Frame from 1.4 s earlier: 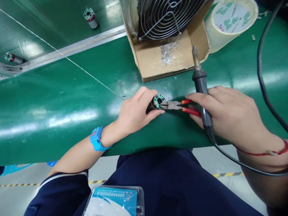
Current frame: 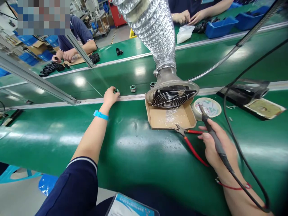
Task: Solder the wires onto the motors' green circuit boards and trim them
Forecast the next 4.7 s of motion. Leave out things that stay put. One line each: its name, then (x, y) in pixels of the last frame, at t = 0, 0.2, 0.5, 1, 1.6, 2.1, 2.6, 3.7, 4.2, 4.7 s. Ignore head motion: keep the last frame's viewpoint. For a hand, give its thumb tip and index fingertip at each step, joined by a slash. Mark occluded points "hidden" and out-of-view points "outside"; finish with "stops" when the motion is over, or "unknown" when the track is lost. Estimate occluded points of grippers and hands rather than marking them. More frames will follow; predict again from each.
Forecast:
grey soldering iron: hidden (215, 139) (219, 156) (197, 160) (191, 162) (176, 153) (168, 160) (200, 152) (211, 177) (212, 178)
thin silver solder wire: (95, 89) (95, 89) (95, 89) (95, 89) (95, 89) (95, 89) (106, 105) (110, 107) (114, 103) (114, 101)
motor with green circuit board: (117, 92) (130, 112) (148, 137) (168, 160) (168, 163) (164, 146) (156, 145) (166, 142) stops
motor with green circuit board: (153, 85) (153, 85) (153, 85) (153, 85) (153, 85) (153, 85) (153, 85) (141, 115) (143, 119) (143, 119)
left hand: (122, 90)/(119, 87) (133, 114)/(132, 107) (148, 143)/(150, 135) (168, 170)/(173, 150) (169, 174)/(173, 156) (158, 152)/(161, 136) (153, 159)/(157, 129) (141, 119)/(138, 107) (155, 136)/(154, 140) (151, 135)/(151, 136)

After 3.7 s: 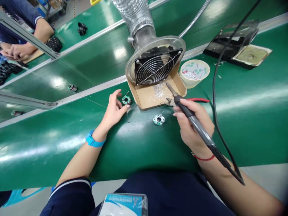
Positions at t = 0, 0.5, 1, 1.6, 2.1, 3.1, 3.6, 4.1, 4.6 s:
grey soldering iron: (194, 121) (208, 141) stops
thin silver solder wire: (94, 102) (96, 100) (99, 98) (101, 99) (102, 104) (108, 105) (111, 100) (108, 107) (110, 104)
left hand: (128, 105)/(122, 93) (147, 118)/(147, 122) (143, 118)/(143, 119) (142, 116)/(142, 118) (147, 114)/(146, 116) (156, 122)/(160, 115) (150, 120)/(152, 122) (151, 121)/(154, 123) (152, 121)/(153, 125)
right hand: (176, 116)/(180, 100) (184, 135)/(191, 125) (185, 136)/(190, 130) (180, 137)/(186, 131) unknown

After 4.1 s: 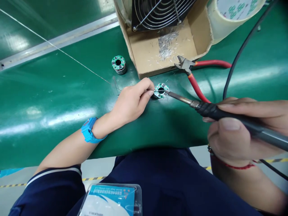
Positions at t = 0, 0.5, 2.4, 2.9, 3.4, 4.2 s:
grey soldering iron: (234, 120) (233, 119) (259, 123) hidden hidden (223, 88)
red-handled wire cutters: (196, 71) (196, 71) (196, 71) (196, 71) (196, 71) (192, 99)
thin silver solder wire: (76, 61) (80, 55) (74, 60) stops
left hand: (149, 92)/(152, 96) (150, 92)/(151, 99) (156, 99)/(167, 82) (151, 102)/(162, 80) (156, 101)/(158, 88) (163, 104)/(157, 91)
right hand: (210, 118)/(209, 107) (203, 112)/(206, 106) (223, 122)/(228, 97) unknown

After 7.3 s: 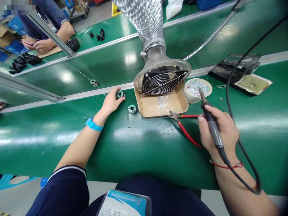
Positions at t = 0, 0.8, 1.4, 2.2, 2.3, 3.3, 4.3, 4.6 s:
grey soldering iron: (212, 123) (187, 154) (184, 150) (182, 153) (181, 155) (182, 155) (164, 134) (164, 137)
motor with green circuit board: (120, 94) (153, 147) (158, 154) (158, 154) (159, 154) (159, 155) (156, 131) (156, 131)
motor with green circuit board: hidden hidden (126, 93) (126, 93) (126, 93) (126, 93) (97, 88) (100, 86)
left hand: (124, 98)/(121, 88) (158, 158)/(158, 141) (162, 166)/(165, 146) (161, 165)/(163, 145) (161, 166)/(163, 145) (162, 166)/(166, 150) (102, 88)/(99, 85) (104, 83)/(101, 81)
right hand: (197, 120)/(204, 106) (163, 145)/(161, 131) (162, 145)/(159, 132) (162, 147)/(156, 134) (164, 147)/(156, 137) (165, 149)/(157, 136) (158, 135)/(156, 124) (156, 134)/(155, 124)

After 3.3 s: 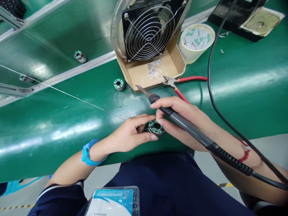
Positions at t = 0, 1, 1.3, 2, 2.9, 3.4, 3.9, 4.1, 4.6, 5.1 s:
grey soldering iron: (182, 122) (159, 105) (159, 109) (203, 123) (199, 119) (197, 116) (217, 74) (211, 77) (199, 99) (195, 101)
red-handled wire cutters: (179, 86) (179, 86) (179, 86) (179, 86) (179, 86) (179, 86) (179, 86) (179, 86) (177, 107) (173, 104)
thin silver solder wire: (74, 97) (74, 97) (74, 97) (81, 74) (94, 81) (54, 85) stops
motor with green circuit board: (156, 127) (150, 104) (150, 104) (151, 103) (151, 103) (151, 103) (151, 104) (151, 106) (146, 108) (142, 107)
motor with green circuit board: (80, 56) (65, 66) (70, 64) (105, 83) stops
left hand: (160, 139)/(163, 122) (73, 66)/(67, 61) (74, 59)/(71, 57) (134, 108)/(140, 102) (142, 105)/(149, 101) (150, 108)/(154, 97) (150, 109)/(154, 96) (151, 113)/(157, 100) (158, 116)/(151, 103) (154, 113)/(148, 100)
right hand: (162, 119)/(150, 107) (152, 108)/(148, 97) (149, 108)/(147, 96) (178, 118)/(181, 108) (179, 118)/(181, 110) (181, 112)/(183, 108) (201, 78)/(205, 58) (178, 103)/(194, 72) (184, 114)/(181, 99) (180, 107)/(181, 97)

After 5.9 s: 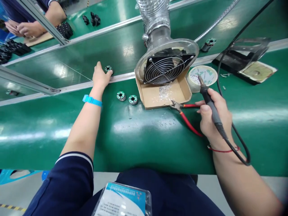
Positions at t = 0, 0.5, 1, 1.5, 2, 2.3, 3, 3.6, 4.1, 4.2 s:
grey soldering iron: (213, 127) (224, 128) (190, 129) (186, 132) (180, 134) (182, 131) (162, 137) (198, 145) (199, 150) (199, 150)
thin silver solder wire: (79, 73) (79, 73) (79, 73) (79, 73) (79, 73) (79, 73) (94, 94) (98, 90) stops
motor with green circuit board: (108, 70) (103, 80) stops
motor with green circuit board: (121, 96) (126, 108) (159, 132) (161, 136) (161, 138) (160, 134) (148, 129) (157, 122) stops
left hand: (114, 70)/(105, 66) (129, 113)/(128, 103) (164, 144)/(165, 127) (168, 149)/(167, 129) (168, 150)/(166, 132) (165, 145)/(165, 129) (146, 137)/(149, 113) (146, 122)/(148, 124) stops

